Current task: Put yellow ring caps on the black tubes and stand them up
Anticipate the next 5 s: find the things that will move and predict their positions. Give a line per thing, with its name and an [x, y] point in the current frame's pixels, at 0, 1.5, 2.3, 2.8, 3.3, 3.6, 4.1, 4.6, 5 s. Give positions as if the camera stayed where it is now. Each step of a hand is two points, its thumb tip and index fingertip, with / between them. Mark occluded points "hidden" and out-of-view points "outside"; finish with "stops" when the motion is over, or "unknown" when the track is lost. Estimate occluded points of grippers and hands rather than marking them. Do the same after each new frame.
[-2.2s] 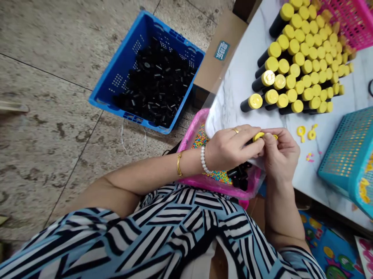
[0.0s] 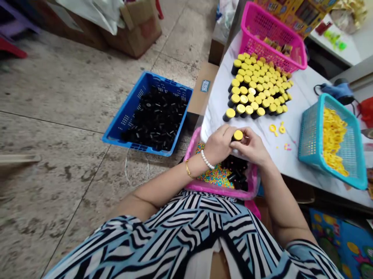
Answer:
black tube: hidden [225, 161] [232, 170] [238, 141] [238, 142] [238, 143] [237, 145] [242, 143] [241, 143]
yellow ring cap: [273, 129] [262, 139] [260, 140] [253, 146] [244, 142] [243, 142] [241, 141] [246, 142] [245, 142]
left hand: [234, 137]/[238, 130] [225, 165]/[228, 165] [233, 177]/[239, 168] [240, 145]/[243, 137] [238, 145]/[241, 138] [239, 145]/[242, 139] [240, 138]/[243, 145] [242, 144]/[246, 139] [242, 145]/[245, 142]
right hand: [231, 140]/[235, 133] [261, 144]/[260, 141] [250, 151]/[258, 138] [253, 147]/[251, 146] [244, 140]/[244, 135] [242, 140]/[243, 136] [241, 138]/[246, 140] [247, 138]/[250, 138] [246, 138]/[249, 138]

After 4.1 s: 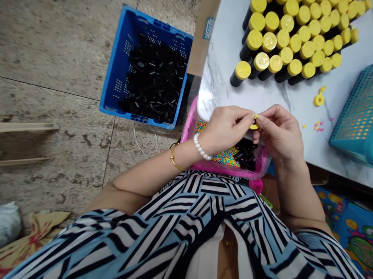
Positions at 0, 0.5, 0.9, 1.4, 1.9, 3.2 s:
black tube: [248, 128] [256, 123] [255, 123] [254, 123] [252, 122] [245, 112]
yellow ring cap: [254, 123] [262, 123] [261, 123] [259, 126] [258, 119] [257, 111]
left hand: [254, 118]/[256, 127] [255, 126]/[262, 119] [255, 127]/[260, 123] [261, 117]/[263, 128] [252, 122]/[262, 105] [256, 119]/[262, 109]
right hand: [256, 119]/[262, 121] [264, 119]/[268, 119] [262, 119]/[267, 118] [258, 119]/[266, 121] [260, 114]/[265, 114] [258, 114]/[264, 105]

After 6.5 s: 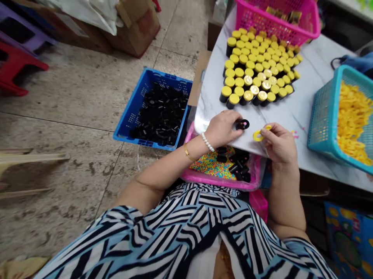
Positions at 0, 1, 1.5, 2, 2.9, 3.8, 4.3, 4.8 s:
black tube: [241, 124] [238, 126] [241, 127] [241, 129] [254, 107] stops
yellow ring cap: [259, 136] [245, 127] [246, 124] [243, 126] [258, 102] stops
black tube: hidden hidden hidden hidden [224, 160] [221, 164] [235, 160] [236, 153]
left hand: [240, 129]/[242, 122] [246, 119]/[243, 126] [247, 130]/[246, 121] [246, 129]/[244, 124] [221, 161]/[223, 158] [222, 169]/[226, 162] [235, 167]/[240, 158] [238, 159]/[244, 147]
right hand: [259, 130]/[264, 130] [245, 116]/[251, 120] [257, 113]/[250, 120] [241, 121]/[246, 121] [240, 164]/[240, 164] [250, 164]/[248, 163] [244, 164]/[242, 160] [274, 146]/[272, 145]

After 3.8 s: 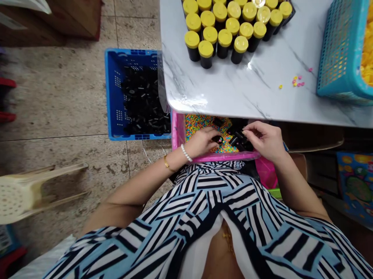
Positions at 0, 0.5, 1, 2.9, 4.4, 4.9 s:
black tube: [217, 139] [225, 132] [222, 123] [215, 89] [221, 92] [219, 94]
left hand: [220, 144]/[222, 136] [227, 139]/[231, 128] [226, 130]/[230, 112] [225, 95]/[222, 81] [227, 99]/[224, 85] [228, 101]/[223, 88]
right hand: [245, 132]/[244, 132] [237, 133]/[236, 130] [270, 102]/[268, 102] unknown

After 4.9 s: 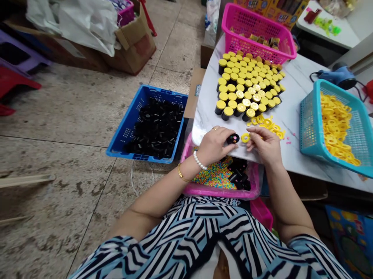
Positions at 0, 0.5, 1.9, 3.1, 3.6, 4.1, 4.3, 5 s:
black tube: [232, 139] [229, 139] [232, 140] [232, 141] [231, 142] [231, 138] [233, 139] [229, 130]
yellow ring cap: [246, 138] [234, 137] [236, 138] [237, 138] [235, 139] [234, 136] [235, 136] [233, 126]
left hand: [238, 146]/[235, 136] [236, 143]/[234, 136] [234, 143]/[234, 141] [240, 142]/[240, 133] [240, 143]/[237, 141] [235, 140]/[232, 137] [236, 142]/[233, 140] [230, 134]/[231, 124]
right hand: [247, 133]/[245, 130] [236, 134]/[237, 131] [235, 134]/[241, 135] [244, 135]/[243, 130] [236, 136]/[236, 132] [232, 139]/[240, 136] [231, 138]/[242, 136] [234, 133]/[240, 126]

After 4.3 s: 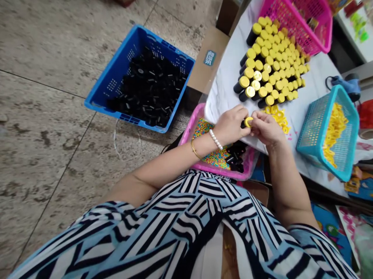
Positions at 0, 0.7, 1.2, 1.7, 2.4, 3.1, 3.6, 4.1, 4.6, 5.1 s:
black tube: [244, 124] [243, 114] [246, 108] stops
yellow ring cap: [249, 122] [250, 111] [253, 104] stops
black tube: hidden hidden hidden hidden [236, 133] [214, 145] [219, 153] [225, 154] [234, 155] [245, 125]
yellow ring cap: hidden hidden hidden [255, 131] [244, 140] [259, 139] [260, 138] [257, 140] [261, 137] [254, 125]
left hand: [247, 128]/[245, 125] [244, 118]/[248, 108] [234, 132]/[239, 127] unknown
right hand: [246, 123]/[256, 123] [249, 118]/[255, 112] [249, 110]/[250, 117] [259, 141]/[261, 138] [245, 143]/[244, 136] [256, 138]/[259, 137] [262, 136]/[263, 135] [257, 136]/[259, 136] [264, 133]/[266, 132] [258, 119]/[257, 123]

